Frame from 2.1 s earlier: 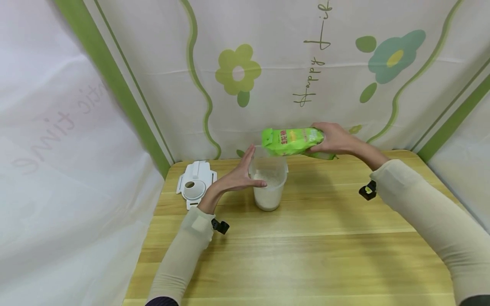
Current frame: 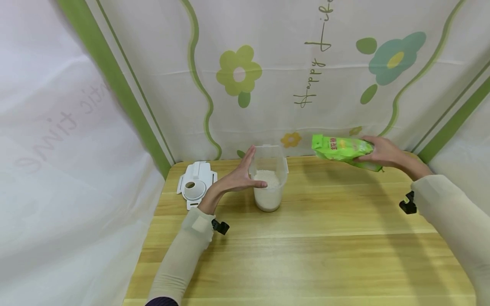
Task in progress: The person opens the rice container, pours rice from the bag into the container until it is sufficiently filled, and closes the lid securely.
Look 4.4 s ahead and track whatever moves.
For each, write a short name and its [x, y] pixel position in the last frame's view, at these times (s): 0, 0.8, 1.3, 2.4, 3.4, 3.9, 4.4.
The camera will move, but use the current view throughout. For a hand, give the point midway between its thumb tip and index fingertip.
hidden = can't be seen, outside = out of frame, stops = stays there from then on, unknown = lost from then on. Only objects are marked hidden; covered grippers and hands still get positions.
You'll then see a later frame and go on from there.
green rice bag: hidden [364, 160] [369, 167] [385, 177] [382, 178] [386, 180] [386, 180]

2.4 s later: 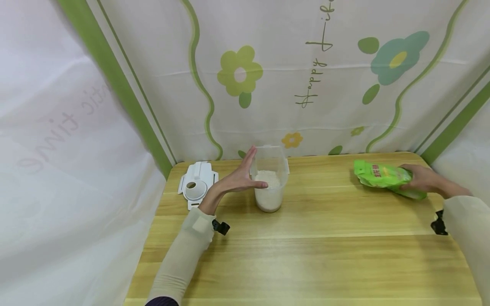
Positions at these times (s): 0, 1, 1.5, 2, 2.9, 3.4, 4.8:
right hand: [404, 180] [398, 178] [395, 178] [384, 169] [343, 168] [323, 170] [286, 177]

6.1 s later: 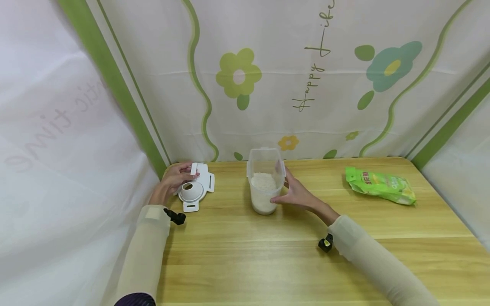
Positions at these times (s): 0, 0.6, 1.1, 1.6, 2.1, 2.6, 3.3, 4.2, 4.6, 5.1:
white container lid with spout: [195, 185] [198, 181] [199, 174] [207, 169] [217, 165] [230, 161] [251, 162] [268, 168] stops
left hand: [193, 171] [193, 166] [194, 158] [200, 152] [211, 146] [225, 141] [248, 142] [264, 148] stops

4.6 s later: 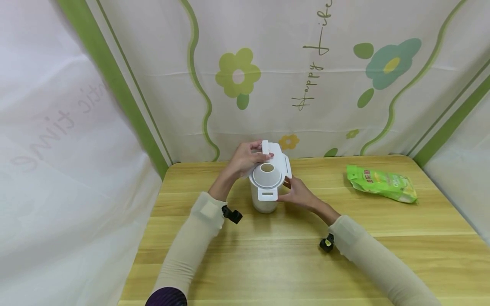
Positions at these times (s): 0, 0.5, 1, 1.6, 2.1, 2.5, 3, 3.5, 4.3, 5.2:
left hand: [267, 149] [267, 149] [259, 147] [252, 159] [250, 167] [251, 167] [253, 166] stops
right hand: [275, 184] [278, 183] [290, 170] [286, 167] stops

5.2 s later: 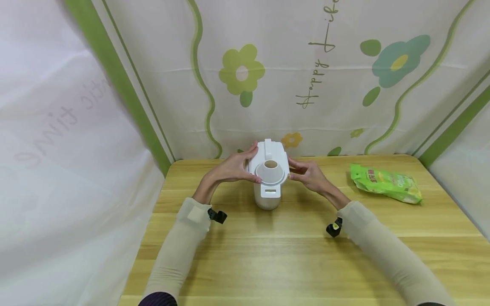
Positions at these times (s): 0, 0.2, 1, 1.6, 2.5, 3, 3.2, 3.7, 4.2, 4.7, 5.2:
white container lid with spout: [269, 165] [270, 165] [270, 165] [270, 164] [271, 164] [270, 161] [269, 160] [269, 156] stops
clear plastic rice container: [268, 201] [268, 201] [268, 201] [268, 201] [268, 201] [268, 193] [268, 189] [269, 182] stops
right hand: [287, 168] [286, 168] [286, 168] [281, 147] [265, 144] [274, 144] [279, 142] [288, 147] [297, 156] [294, 152] [300, 154]

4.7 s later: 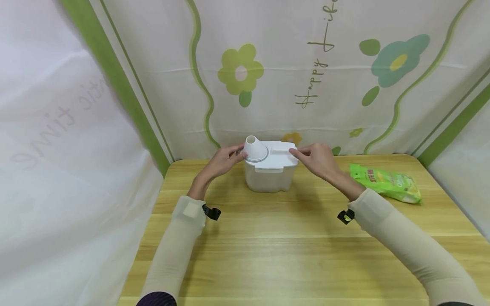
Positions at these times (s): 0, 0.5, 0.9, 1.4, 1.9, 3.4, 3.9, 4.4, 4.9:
right hand: [293, 152] [299, 154] [300, 157] [298, 159] [297, 159] [289, 155] [288, 157] [290, 163] [285, 169]

